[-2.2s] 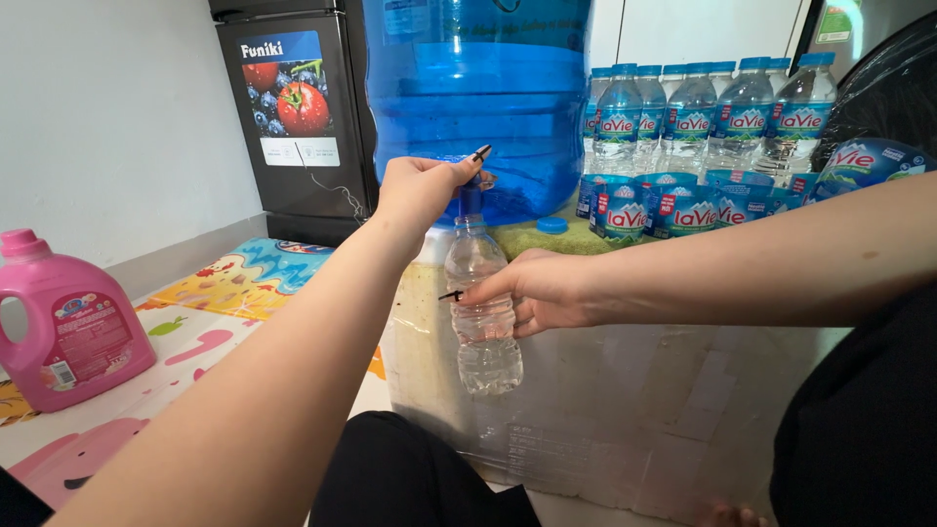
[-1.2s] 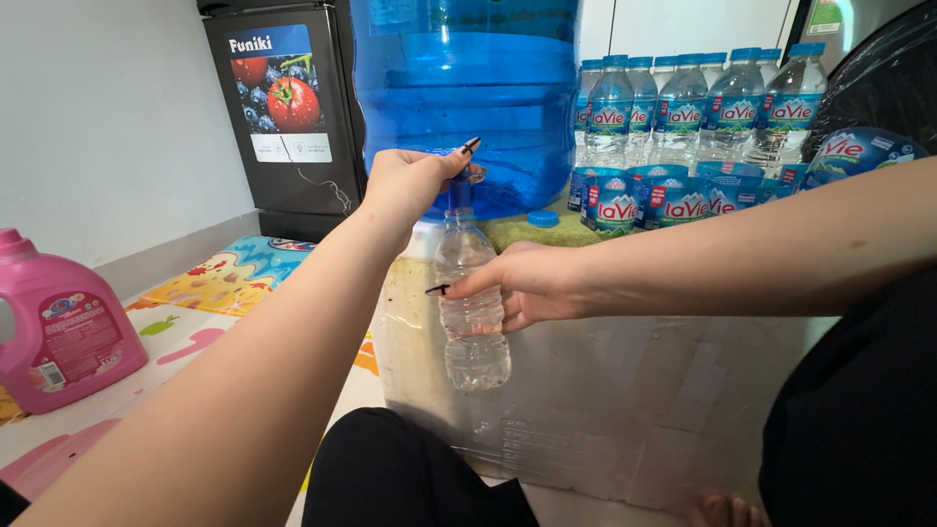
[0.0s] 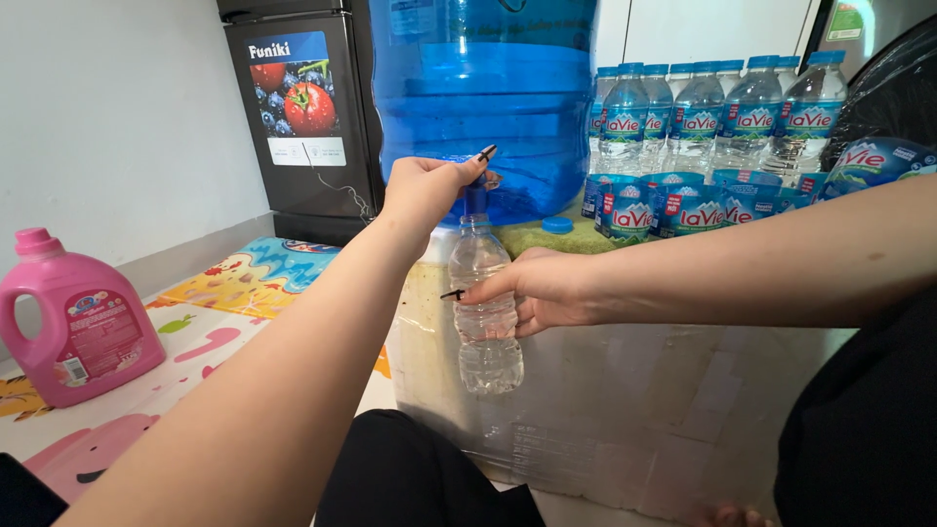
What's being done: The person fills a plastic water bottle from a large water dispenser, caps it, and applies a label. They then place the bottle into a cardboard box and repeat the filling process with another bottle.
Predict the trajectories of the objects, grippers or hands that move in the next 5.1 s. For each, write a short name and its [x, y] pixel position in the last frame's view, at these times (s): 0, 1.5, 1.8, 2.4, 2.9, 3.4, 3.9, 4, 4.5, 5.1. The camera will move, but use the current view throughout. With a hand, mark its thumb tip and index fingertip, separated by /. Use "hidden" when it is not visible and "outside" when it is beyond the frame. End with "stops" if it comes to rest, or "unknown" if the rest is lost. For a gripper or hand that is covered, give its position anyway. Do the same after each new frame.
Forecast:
clear plastic water bottle: [485, 307] [485, 306] [485, 307] [485, 307] [484, 310] [484, 307] [488, 314] [495, 316] [530, 295] [546, 303]
left hand: [485, 161]/[475, 175] [481, 160]/[470, 174] [486, 158]/[475, 173] [481, 159]/[472, 173] [479, 160]/[470, 175] [492, 155]/[485, 169] [429, 176]/[438, 182] [454, 152]/[459, 154] [530, 188]/[549, 188] [519, 218]/[537, 212]
right hand: [454, 307]/[476, 296] [452, 305]/[475, 294] [450, 303]/[474, 294] [449, 304]/[475, 295] [452, 307]/[476, 296] [453, 306]/[475, 299] [452, 315]/[482, 299] [460, 320]/[487, 300] [503, 304]/[524, 283] [521, 309]/[533, 285]

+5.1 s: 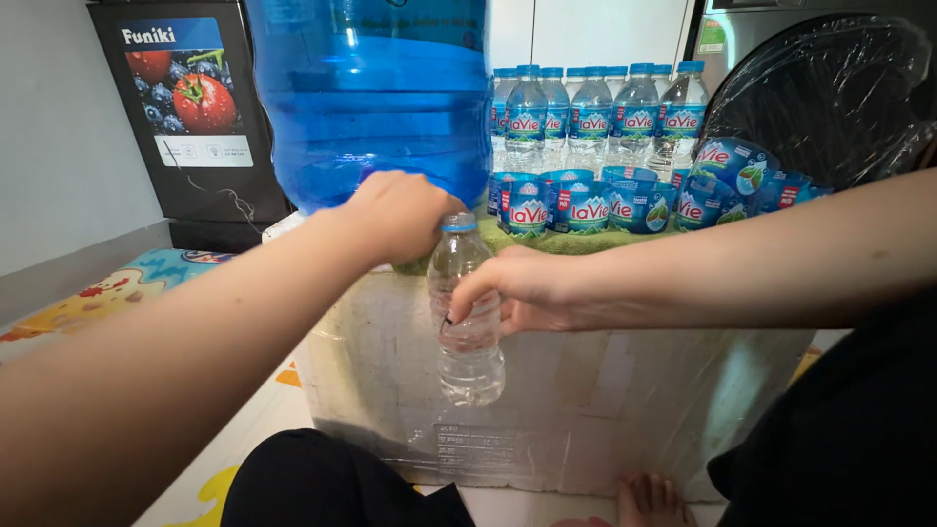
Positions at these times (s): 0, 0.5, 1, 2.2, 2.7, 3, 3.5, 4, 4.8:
clear plastic water bottle: [467, 313] [463, 315] [455, 305] [445, 300] [429, 314] [410, 324] [438, 302] [419, 295] [504, 257]
blue bottle cap: hidden hidden [440, 195] [440, 194] [437, 207] [415, 200] [418, 192] [421, 184] [516, 122]
left hand: [438, 227]/[457, 219] [435, 233]/[439, 207] [440, 204]/[437, 179] [456, 177]/[456, 182] [437, 186]/[466, 194] [397, 164]/[452, 174] [432, 181]/[424, 205] [415, 168]/[446, 196] [494, 62]/[565, 107]
right hand: [440, 324]/[455, 294] [437, 326]/[447, 294] [434, 317]/[435, 288] [427, 304]/[442, 277] [423, 319]/[410, 285] [406, 322]/[370, 288] [406, 299]/[434, 279] [402, 282]/[406, 267] [509, 228]/[492, 232]

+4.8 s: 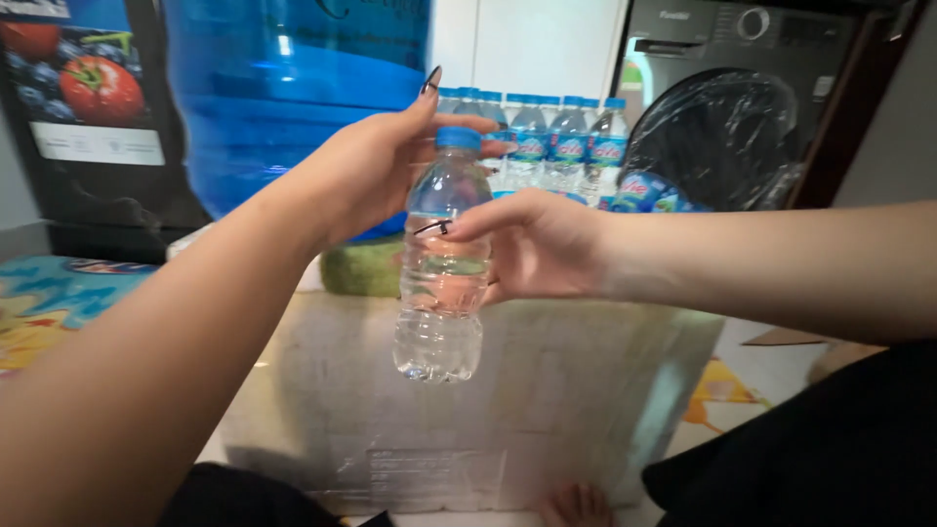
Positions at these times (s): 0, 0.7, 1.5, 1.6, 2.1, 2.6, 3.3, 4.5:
clear plastic water bottle: [445, 263] [655, 291] [605, 238] [580, 236] [485, 195] [463, 197] [465, 181] [487, 178]
blue bottle cap: [458, 139] [678, 179] [644, 120] [627, 112] [490, 52] [462, 57] [474, 50] [497, 60]
blue LaVie bottle label: hidden hidden [500, 143] [484, 161] [379, 163] [374, 185] [389, 187] [399, 195]
left hand: [439, 82]/[503, 128] [642, 190]/[648, 175] [475, 133]/[510, 108] [451, 142]/[486, 136] [353, 159]/[348, 166] [358, 156]/[397, 143] [382, 146]/[394, 174] [357, 167]/[365, 173]
right hand: [451, 236]/[434, 240] [642, 276]/[628, 269] [595, 202]/[583, 205] [581, 184]/[557, 189] [482, 147]/[432, 148] [455, 161]/[395, 144] [443, 132]/[415, 136] [479, 118]/[456, 124]

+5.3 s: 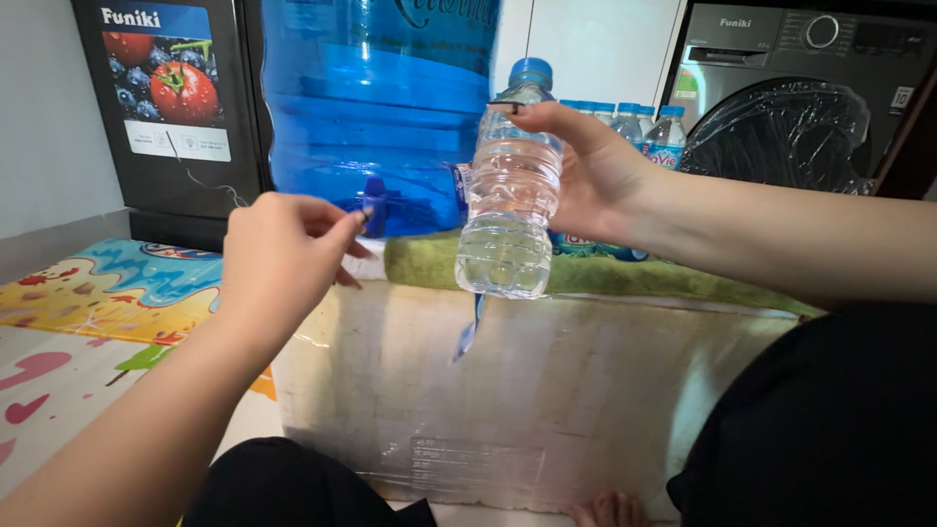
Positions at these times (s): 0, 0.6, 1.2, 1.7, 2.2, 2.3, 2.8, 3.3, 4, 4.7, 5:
clear plastic water bottle: [512, 187] [481, 254] [366, 238] [436, 255] [447, 251] [436, 247] [425, 241] [439, 245] [442, 245] [458, 237] [462, 233]
blue bottle cap: [531, 73] [491, 155] [388, 131] [462, 159] [471, 154] [464, 148] [448, 133] [493, 115] [490, 122] [505, 127] [503, 127]
blue LaVie bottle label: [471, 300] [458, 362] [493, 260] [523, 263] [523, 255] [520, 248] [478, 230] [474, 227] [480, 222] [491, 218] [490, 217]
left hand: [360, 215]/[360, 233] [523, 268]/[466, 279] [345, 216]/[396, 241] [411, 212]/[446, 281] [428, 221]/[457, 263] [416, 216]/[447, 273] [380, 207]/[451, 252] [415, 225]/[469, 270] [423, 241]/[477, 270] [399, 194]/[493, 241] [502, 262]/[441, 227]
right hand: [510, 120]/[489, 137] [467, 192]/[459, 213] [498, 204]/[482, 194] [486, 211]/[480, 207] [477, 206]/[496, 200] [478, 210]/[490, 204] [479, 222]/[495, 224] [474, 216]/[422, 119] [472, 207]/[422, 150] [468, 198]/[453, 170] [467, 201]/[463, 175]

